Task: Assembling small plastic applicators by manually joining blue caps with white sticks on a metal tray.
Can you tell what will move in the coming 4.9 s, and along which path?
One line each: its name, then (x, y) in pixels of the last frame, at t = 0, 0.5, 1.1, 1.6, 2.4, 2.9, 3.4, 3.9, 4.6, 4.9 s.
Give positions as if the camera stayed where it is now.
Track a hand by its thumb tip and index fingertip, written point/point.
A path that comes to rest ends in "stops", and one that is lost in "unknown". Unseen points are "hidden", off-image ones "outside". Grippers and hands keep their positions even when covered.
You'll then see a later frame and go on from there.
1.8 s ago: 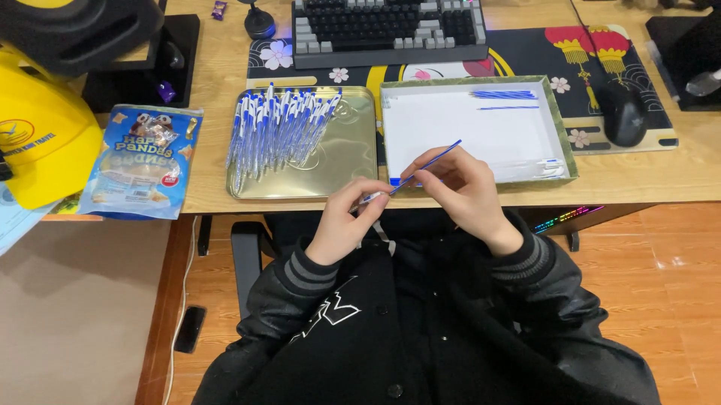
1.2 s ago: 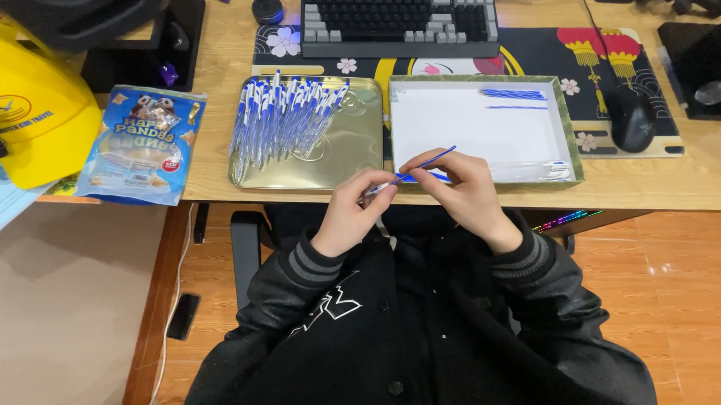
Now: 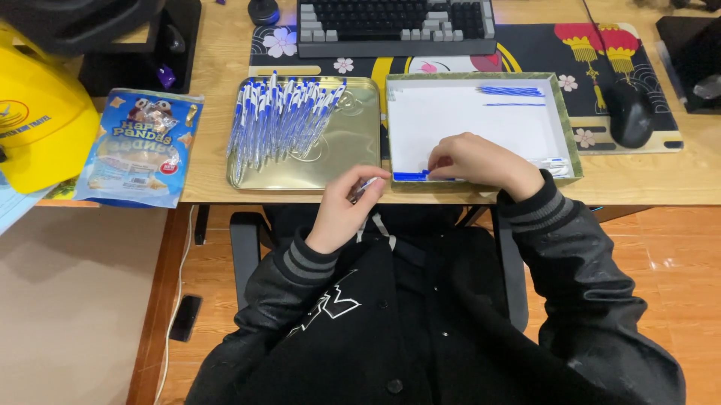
clear pen barrel with white clip: (362, 188) (361, 188) (360, 190) (369, 190) (377, 209) (376, 204) (375, 203) (377, 204) (373, 204) (386, 193)
blue plastic pen cap: (435, 173) (432, 172) (435, 154) (444, 157) (411, 194) (410, 192) (406, 190) (406, 193) (396, 196) (416, 190)
left hand: (381, 181)/(389, 171) (381, 181)/(388, 172) (380, 182)/(387, 173) (386, 185)/(396, 178) (400, 204)/(402, 197) (396, 199)/(396, 193) (396, 198)/(399, 188) (396, 202)/(400, 189) (397, 205)/(393, 183) (385, 198)/(392, 184)
right hand: (429, 177)/(429, 172) (429, 176)/(429, 172) (437, 161)/(427, 150) (437, 158)/(443, 144) (412, 197)/(416, 179) (407, 196)/(408, 182) (408, 191)/(410, 179) (408, 197)/(413, 187) (399, 200)/(396, 196) (437, 175)/(426, 163)

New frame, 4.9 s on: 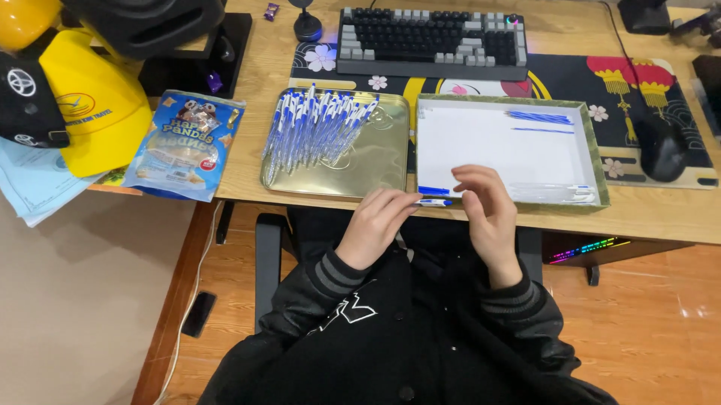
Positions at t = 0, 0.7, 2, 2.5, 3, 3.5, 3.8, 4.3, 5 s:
clear pen barrel with white clip: (415, 202) (426, 209) (308, 130) (309, 106) hidden hidden hidden hidden hidden
blue plastic pen cap: (444, 202) (457, 211) hidden hidden hidden hidden hidden hidden hidden
clear pen barrel with white clip: hidden hidden hidden hidden hidden (536, 182) (542, 180) (399, 208) (383, 202)
left hand: (413, 207)/(421, 194) (427, 215)/(431, 202) (321, 137)/(321, 121) (317, 126)/(316, 117) (335, 130)/(335, 125) (355, 155)/(361, 148) (372, 164)/(376, 156) (407, 189)/(418, 201) (387, 185)/(401, 192)
right hand: (466, 188)/(456, 177) (449, 212)/(464, 159) (486, 186)/(501, 147) (522, 156)/(524, 136) (542, 183)/(536, 183) (536, 183)/(537, 180) (536, 176)/(538, 177) (411, 228)/(406, 225) (437, 119)/(436, 119)

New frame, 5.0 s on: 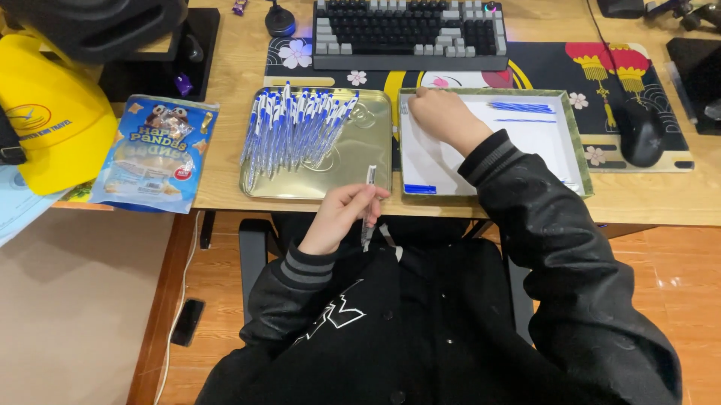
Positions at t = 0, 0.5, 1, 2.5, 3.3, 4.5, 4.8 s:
clear pen barrel with white clip: (368, 205) (375, 210) (383, 223) (393, 232) (384, 226) (393, 230) (391, 230)
blue plastic pen cap: hidden hidden hidden hidden (417, 187) (434, 177) (434, 177)
left hand: (372, 187)/(387, 193) (383, 200)/(395, 189) (390, 206)/(403, 204) (400, 216)/(414, 213) (391, 206)/(405, 204) (400, 213)/(413, 213) (398, 211)/(411, 212)
right hand: (419, 113)/(418, 113) (430, 108)/(431, 104) (432, 159)/(418, 144) (434, 193)/(424, 187) (424, 186)/(420, 181) (526, 115)/(529, 113) (520, 108)/(521, 105)

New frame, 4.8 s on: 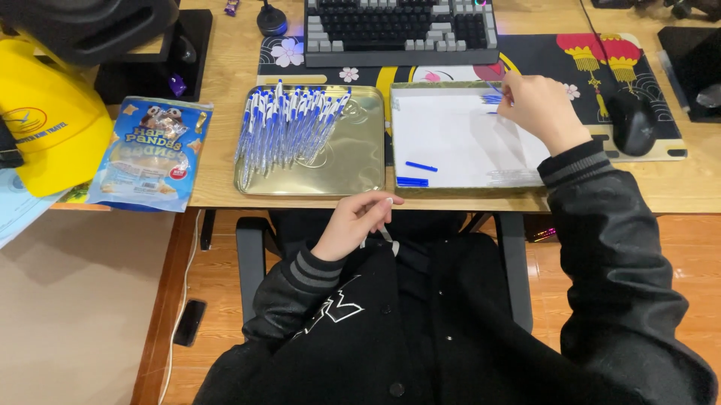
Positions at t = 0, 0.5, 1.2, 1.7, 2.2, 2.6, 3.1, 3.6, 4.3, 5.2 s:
thin blue ink refill: (499, 93) (447, 137) (421, 182) (422, 180) hidden hidden hidden hidden hidden hidden
blue plastic pen cap: (421, 166) (421, 166) (421, 166) (421, 166) (421, 166) (418, 174) (414, 163) (402, 203) (407, 203) (410, 202)
left hand: (388, 203)/(402, 204) (384, 199)/(395, 191) (395, 205)/(403, 197) (392, 205)/(400, 195) (387, 200)/(397, 190) (390, 203)/(400, 194) (388, 201)/(398, 193) (392, 203)/(399, 195) (391, 205)/(399, 197) (395, 209)/(400, 201)
right hand: (510, 99)/(511, 96) (446, 149)/(432, 143) (414, 184)/(408, 176) (413, 184)/(415, 175) (412, 173)/(403, 165) (415, 176)/(412, 171) (420, 169)/(412, 159) (407, 208)/(401, 200) stops

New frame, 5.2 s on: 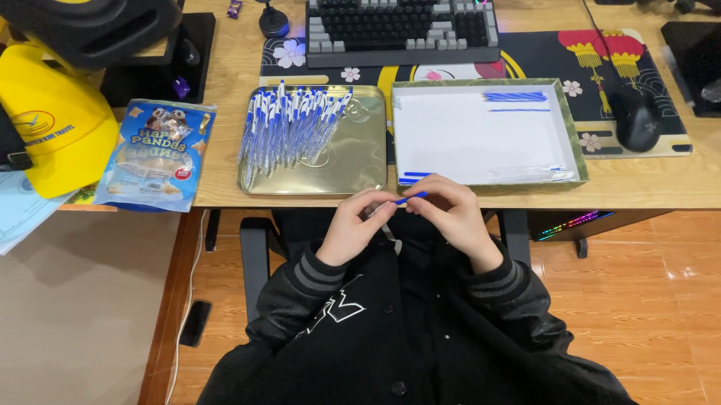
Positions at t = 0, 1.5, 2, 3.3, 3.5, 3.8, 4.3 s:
clear pen barrel with white clip: (379, 214) (380, 208) (377, 202) (393, 213) stops
blue plastic pen cap: (410, 198) (399, 200) (401, 195) (418, 209) (421, 211) (424, 209) hidden
left hand: (395, 206)/(401, 198) (399, 207)/(399, 187) (389, 205)/(391, 190) (406, 220)/(411, 208) stops
right hand: (410, 201)/(405, 196) (403, 199)/(402, 193) (404, 195)/(399, 191) (405, 227)/(414, 161) (412, 222)/(416, 158) (422, 214)/(425, 157) (417, 216)/(418, 158)

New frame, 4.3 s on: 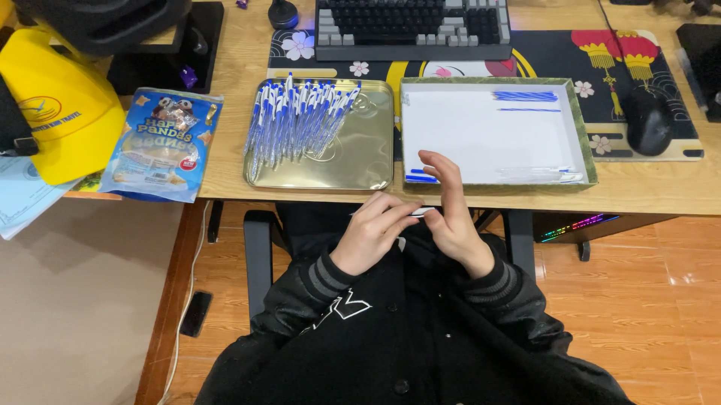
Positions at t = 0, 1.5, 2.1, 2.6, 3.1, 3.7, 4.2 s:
clear pen barrel with white clip: (403, 213) (309, 105) hidden hidden hidden hidden hidden
pile of assembled blue and white pens: (297, 118) (297, 118) (301, 117) (302, 114) (307, 111) stops
left hand: (415, 218)/(419, 205) (331, 114)/(324, 102) (322, 121)/(292, 103) (328, 133)/(291, 115) (342, 133)/(307, 107) (357, 144)/(327, 112) (359, 153)/(338, 116)
right hand: (426, 214)/(428, 155) (486, 166)/(487, 129) (494, 158)/(489, 127) (480, 154)/(470, 135) (436, 177)/(436, 173) (432, 179)/(431, 175) (527, 140)/(534, 151)

